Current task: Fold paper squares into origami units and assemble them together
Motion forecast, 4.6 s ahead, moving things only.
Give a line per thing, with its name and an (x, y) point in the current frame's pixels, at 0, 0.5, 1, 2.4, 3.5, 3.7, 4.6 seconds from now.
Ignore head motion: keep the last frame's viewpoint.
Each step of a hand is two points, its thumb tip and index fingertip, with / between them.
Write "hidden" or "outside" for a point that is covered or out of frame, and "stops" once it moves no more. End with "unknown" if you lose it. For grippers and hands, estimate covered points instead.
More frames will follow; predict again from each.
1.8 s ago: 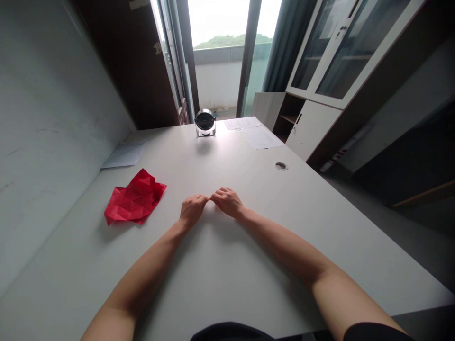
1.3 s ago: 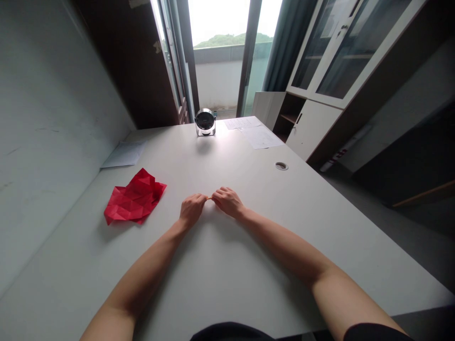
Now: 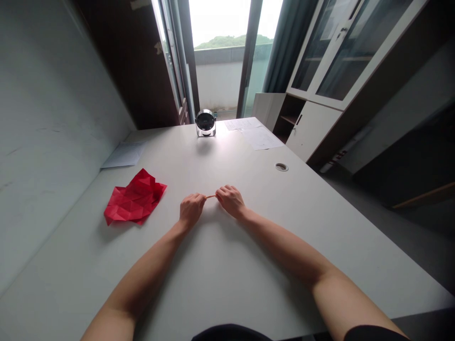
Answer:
orange origami unit: (210, 196) (209, 199) (208, 198) (208, 193) (206, 191) (205, 191) (244, 171)
left hand: (205, 199)/(204, 202) (204, 201)/(205, 203) (203, 199)/(204, 201) (202, 195)/(204, 197) (198, 193)/(199, 194) (198, 193)/(199, 194) (195, 193)/(197, 191)
right hand: (217, 195)/(218, 197) (214, 199)/(216, 202) (215, 196)/(216, 199) (216, 197)/(216, 199) (215, 197)/(217, 199) (215, 197)/(217, 200) (248, 175)/(248, 177)

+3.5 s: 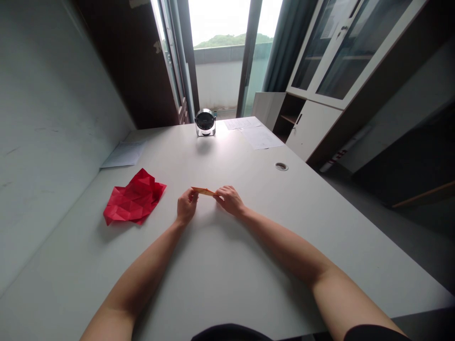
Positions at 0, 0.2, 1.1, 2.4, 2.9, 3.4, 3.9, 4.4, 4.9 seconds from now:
orange origami unit: (205, 191) (205, 191) (244, 170) (247, 167) stops
red paper square: (134, 200) (134, 200) (134, 200) (132, 198) (132, 197) (131, 192) (196, 189) (203, 204) (201, 204)
red paper square: hidden hidden hidden hidden hidden (153, 186) (140, 196) stops
left hand: (198, 193)/(199, 194) (198, 192)/(199, 194) (195, 193)/(196, 191) (152, 194)/(146, 187) (153, 194)/(151, 192) (144, 194)/(149, 192) (200, 202)/(204, 205) (199, 203)/(200, 192) (197, 200)/(195, 193)
right hand: (214, 196)/(217, 199) (214, 197)/(217, 200) (247, 174)/(248, 177) (242, 176)/(246, 181) (242, 176)/(246, 181) (241, 175)/(245, 181) (237, 177)/(240, 182) (222, 189)/(223, 192) (208, 210)/(205, 194)

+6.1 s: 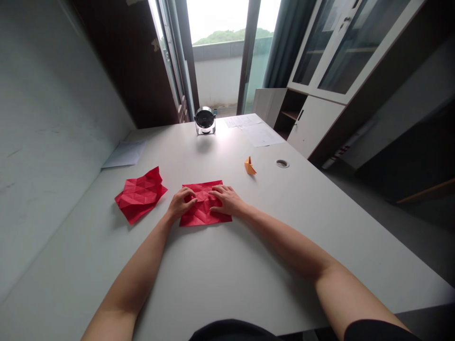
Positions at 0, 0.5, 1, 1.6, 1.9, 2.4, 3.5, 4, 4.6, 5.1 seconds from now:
red paper square: (204, 203) (202, 202) (204, 201) (201, 196) (199, 196) (196, 192) (206, 193) (203, 197) (201, 196) (200, 194)
left hand: (197, 199)/(196, 198) (187, 191)/(185, 189) (190, 199)/(195, 194) (187, 192)/(186, 190) (185, 191)/(183, 189) (180, 188)/(177, 185) (194, 197)/(198, 192) (189, 194)/(193, 191) (187, 192)/(190, 190) (184, 191)/(187, 188)
right hand: (211, 210)/(208, 194) (212, 206)/(210, 191) (214, 200)/(214, 195) (217, 191)/(215, 189) (217, 192)/(214, 190) (216, 188)/(211, 184) (219, 191)/(214, 191) (215, 193)/(213, 190) (217, 191)/(215, 188) (220, 185)/(221, 180)

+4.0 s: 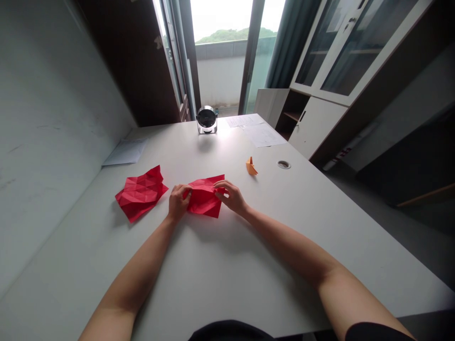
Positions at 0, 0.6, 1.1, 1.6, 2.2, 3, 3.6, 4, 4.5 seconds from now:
red paper square: (205, 196) (202, 195) (201, 193) (205, 191) (204, 194) (210, 190) (210, 191) (214, 189) (215, 190)
left hand: (190, 193)/(194, 191) (188, 192)/(191, 189) (185, 190)/(188, 188) (189, 191)/(192, 187) (189, 190)/(191, 189) (193, 189)/(189, 180) (194, 191)/(195, 189) (193, 189)/(203, 189) (196, 193)/(202, 192)
right hand: (217, 193)/(214, 189) (218, 190)/(217, 188) (221, 185)/(222, 180) (222, 186)/(220, 183) (220, 189)/(219, 184) (227, 181)/(227, 182) (221, 188)/(219, 186) stops

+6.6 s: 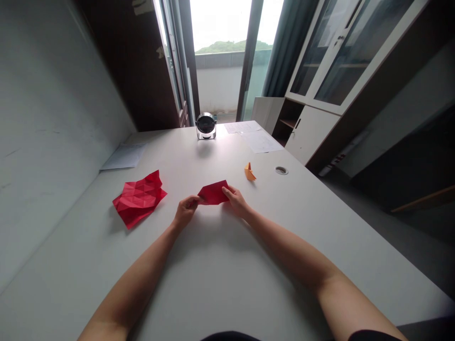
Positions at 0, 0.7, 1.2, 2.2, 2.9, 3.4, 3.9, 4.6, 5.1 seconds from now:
red paper square: (213, 193) (210, 195) (206, 197) (212, 210) (211, 214) (213, 212) (218, 202) (218, 202) (216, 207)
left hand: (200, 202)/(202, 202) (199, 202)/(202, 200) (200, 203)/(201, 191) (206, 209)/(210, 207) (209, 208)/(211, 212) (208, 208)/(209, 213) (205, 203)/(203, 214) (197, 198)/(199, 207) (203, 203)/(205, 205)
right hand: (224, 187)/(219, 189) (220, 193)/(219, 188) (215, 201)/(212, 202) (213, 203)/(218, 209) (212, 205)/(210, 205) (215, 201)/(213, 204) (223, 190)/(223, 195) (223, 189)/(224, 196) (219, 194)/(219, 196)

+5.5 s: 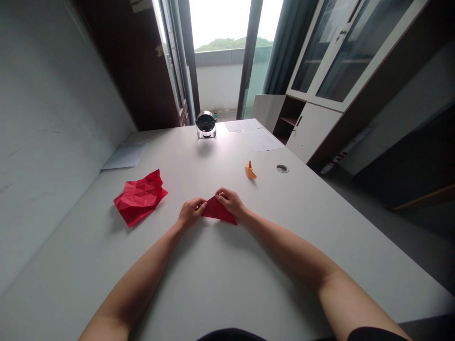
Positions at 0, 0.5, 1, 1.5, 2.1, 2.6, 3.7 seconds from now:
red paper square: (216, 209) (212, 206) (207, 200) (205, 212) (203, 209) (200, 204) (213, 202)
left hand: (206, 204)/(208, 206) (203, 201)/(204, 204) (198, 197)/(200, 200) (206, 204)/(207, 206) (200, 198)/(202, 203) (194, 193)/(195, 196) (204, 199)/(201, 189)

